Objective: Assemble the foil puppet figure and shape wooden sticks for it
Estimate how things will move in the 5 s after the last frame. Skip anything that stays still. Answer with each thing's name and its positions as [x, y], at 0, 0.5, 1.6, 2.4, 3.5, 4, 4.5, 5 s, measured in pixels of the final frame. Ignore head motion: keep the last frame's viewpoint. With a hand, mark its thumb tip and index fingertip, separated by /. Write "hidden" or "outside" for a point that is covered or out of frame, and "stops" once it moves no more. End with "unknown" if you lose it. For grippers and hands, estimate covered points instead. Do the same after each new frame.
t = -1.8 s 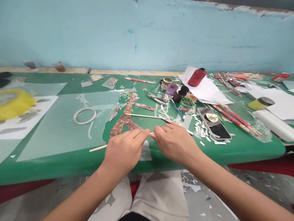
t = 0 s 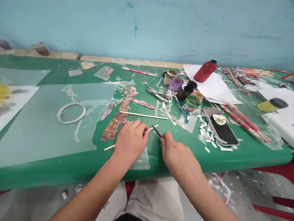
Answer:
thin wooden stick: [131, 138] [131, 138] [132, 136] [131, 139] [134, 164] stops
pink craft knife: [163, 138] [161, 139] [157, 138] [156, 138] [173, 185] [169, 179] [166, 176] [164, 176]
left hand: [145, 130]/[145, 132] [145, 129]/[145, 132] [146, 131]/[145, 132] [146, 133]/[145, 133] [156, 165]/[153, 162] stops
right hand: [163, 140]/[163, 145] [164, 141]/[163, 145] [162, 143]/[157, 140] [161, 142]/[156, 138] [173, 182]/[164, 185] [168, 180]/[162, 179] [164, 177]/[161, 175] [165, 179]/[163, 178]

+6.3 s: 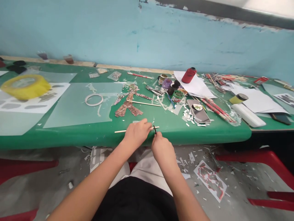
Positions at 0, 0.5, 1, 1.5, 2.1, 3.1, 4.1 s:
thin wooden stick: [137, 130] [137, 129] [129, 127] [125, 124] [128, 125] [132, 123] [138, 130]
pink craft knife: [156, 133] [157, 139] [167, 115] [173, 114] [173, 114] [173, 114] hidden
left hand: [151, 129]/[148, 131] [151, 129]/[149, 130] [144, 126]/[143, 127] [144, 124]/[145, 125] [144, 121]/[148, 121] [144, 119]/[148, 120] [155, 130]/[153, 131]
right hand: [157, 138]/[156, 141] [157, 144]/[156, 147] [163, 117]/[162, 110] [149, 126]/[155, 131] [153, 119]/[156, 126] [180, 122]/[181, 121] unknown

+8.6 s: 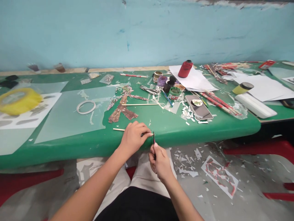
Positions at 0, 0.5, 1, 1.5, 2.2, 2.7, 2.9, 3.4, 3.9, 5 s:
thin wooden stick: [133, 132] [133, 132] [133, 131] [133, 132] [132, 130] [128, 130] [128, 137] [128, 142] [135, 145] [128, 141]
pink craft knife: [154, 147] [154, 147] [155, 147] [154, 147] [155, 146] [168, 140] [164, 144] [165, 142] [155, 152] [161, 137]
left hand: [152, 134]/[150, 136] [152, 134]/[149, 135] [151, 133]/[149, 135] [152, 133]/[150, 135] [149, 129]/[147, 132] [133, 122]/[138, 133] [131, 131]/[136, 140] [132, 140]/[138, 146] [140, 144]/[140, 152] [139, 140]/[127, 148]
right hand: [153, 141]/[154, 154] [154, 139]/[154, 151] [156, 141]/[154, 154] [155, 141]/[153, 153] [156, 141]/[154, 154] [164, 142]/[166, 150] [161, 145]/[165, 154] [162, 143]/[165, 153] [155, 156]/[146, 150] [154, 143]/[146, 138]

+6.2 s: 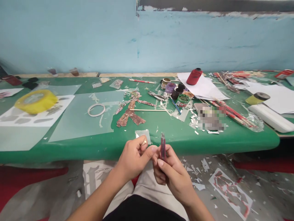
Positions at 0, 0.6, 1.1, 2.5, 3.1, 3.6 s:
thin wooden stick: [142, 145] [143, 149] [143, 160] [143, 165] [145, 162] [144, 161]
pink craft knife: [163, 151] [164, 153] [162, 165] [159, 166] [159, 164] [158, 162]
left hand: [156, 146]/[140, 153] [157, 151]/[139, 156] [167, 172]/[137, 166] [169, 178]/[141, 170] [171, 175]/[142, 167] [163, 166]/[143, 170]
right hand: [159, 157]/[156, 152] [163, 159]/[154, 145] [161, 169]/[155, 166] [160, 167]/[155, 166] [161, 165]/[155, 164] [159, 163]/[154, 163]

